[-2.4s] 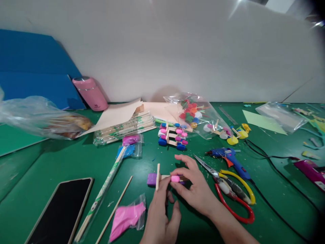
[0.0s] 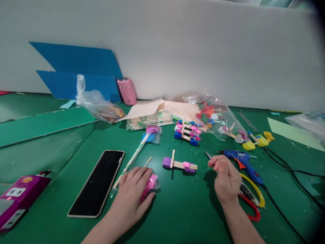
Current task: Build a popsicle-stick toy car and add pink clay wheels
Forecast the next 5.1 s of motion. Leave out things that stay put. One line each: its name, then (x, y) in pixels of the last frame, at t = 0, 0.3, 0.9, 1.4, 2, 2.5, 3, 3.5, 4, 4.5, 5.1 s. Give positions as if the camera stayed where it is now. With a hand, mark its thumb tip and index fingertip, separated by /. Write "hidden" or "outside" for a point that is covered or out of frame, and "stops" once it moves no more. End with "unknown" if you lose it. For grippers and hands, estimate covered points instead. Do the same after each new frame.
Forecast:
small plastic bag of pink clay: (150, 185) (150, 186) (167, 191) (168, 193) (171, 197) (166, 198) (164, 203) (160, 206) (162, 200) (160, 198) (144, 183)
small piece of pink clay: hidden hidden hidden hidden hidden hidden hidden hidden hidden (182, 198) (183, 189)
left hand: (150, 190)/(154, 172) (150, 190)/(156, 175) (160, 195)/(170, 177) (161, 196)/(170, 178) (163, 199)/(172, 192) (164, 204)/(168, 208) (158, 213)/(166, 207) (153, 215)/(167, 203) (159, 205)/(165, 201) (161, 201)/(164, 202) (145, 185)/(149, 179)
right hand: (222, 161)/(216, 172) (201, 174)/(197, 179) (176, 189)/(171, 188) (175, 198)/(168, 190) (173, 200)/(171, 200) (174, 200)/(170, 196) (166, 217)/(166, 202) (172, 209)/(168, 207) (167, 209)/(165, 199) (175, 202)/(174, 204) (182, 187)/(179, 185)

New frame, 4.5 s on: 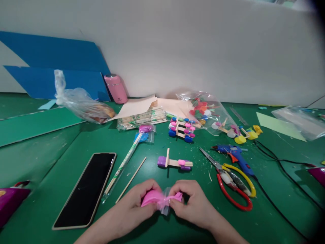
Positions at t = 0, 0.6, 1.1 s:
small plastic bag of pink clay: (155, 200) (138, 186) (133, 186)
small piece of pink clay: (178, 197) (179, 188) (169, 191)
left hand: (157, 203)/(160, 204) (139, 188)/(143, 181) (171, 192)/(166, 175)
right hand: (171, 203)/(170, 205) (177, 187)/(175, 185) (169, 199)/(166, 188)

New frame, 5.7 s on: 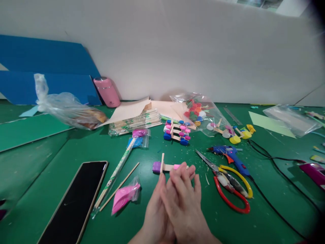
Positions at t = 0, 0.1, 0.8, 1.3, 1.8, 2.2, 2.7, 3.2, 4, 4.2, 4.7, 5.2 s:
small piece of pink clay: hidden hidden (185, 208) (186, 200) (186, 195) (184, 192) (184, 194) (185, 195) (176, 210) (182, 202) (186, 191) (185, 192)
left hand: (166, 176)/(187, 167) (168, 186)/(181, 167) (173, 179)/(194, 172) (185, 182)/(189, 170) (189, 187)/(191, 179) (184, 184)/(184, 173) (189, 191)/(199, 191) (181, 182)/(194, 182) (167, 173)/(188, 174) (173, 178)/(190, 180) (189, 192)/(189, 196) (190, 194)/(193, 196)

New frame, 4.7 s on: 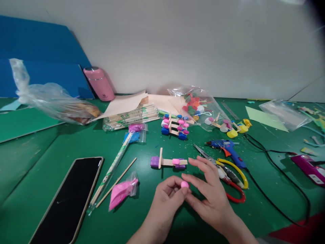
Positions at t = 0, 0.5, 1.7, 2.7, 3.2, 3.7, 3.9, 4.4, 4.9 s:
left hand: (188, 186)/(188, 190) (189, 188)/(191, 189) (184, 180)/(188, 183) (185, 182)/(190, 186) (183, 179)/(187, 183) (186, 182)/(189, 185) (187, 183)/(190, 186) (186, 181)/(190, 190) (186, 183)/(190, 186)

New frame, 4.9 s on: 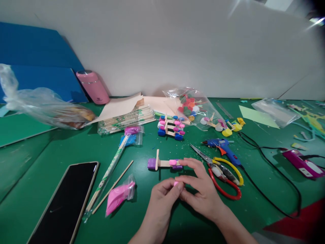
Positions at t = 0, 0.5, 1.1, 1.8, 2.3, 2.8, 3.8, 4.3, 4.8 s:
small piece of pink clay: (177, 184) (177, 184) (180, 184) (182, 187) (185, 193) (187, 196) (182, 183) stops
left hand: (183, 184)/(187, 186) (183, 183)/(186, 186) (183, 182)/(185, 187) (182, 183)/(184, 190) (186, 188)/(189, 193) (190, 193)/(189, 197) (186, 185)/(186, 186) (181, 180)/(186, 186) (182, 182)/(185, 185)
right hand: (182, 187)/(175, 182) (181, 186)/(175, 181) (181, 186)/(177, 180) (184, 196)/(177, 176) (184, 201)/(177, 186) (184, 206)/(177, 190) (183, 190)/(178, 179) (181, 191)/(176, 180) (181, 189)/(175, 181)

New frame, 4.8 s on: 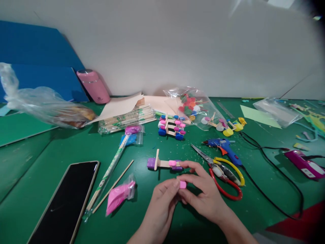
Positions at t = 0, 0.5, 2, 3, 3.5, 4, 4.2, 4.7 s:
small piece of pink clay: (182, 185) (181, 185) (181, 183) (179, 184) (179, 184) (164, 193) (150, 188) (144, 160)
thin wooden stick: (113, 186) (113, 186) (113, 186) (113, 186) (113, 186) (113, 186) (113, 186) (97, 180)
left hand: (182, 182)/(186, 185) (180, 180)/(185, 182) (177, 177)/(182, 181) (182, 182)/(182, 188) (183, 183)/(184, 188) (168, 191)/(168, 198) (153, 187)/(153, 192) (147, 160)/(147, 165)
right hand: (181, 189)/(176, 181) (180, 192)/(175, 181) (179, 190)/(177, 180) (180, 186)/(175, 180) (181, 187)/(175, 181) (165, 198)/(160, 187) (166, 196)/(162, 179) (173, 177)/(169, 166)

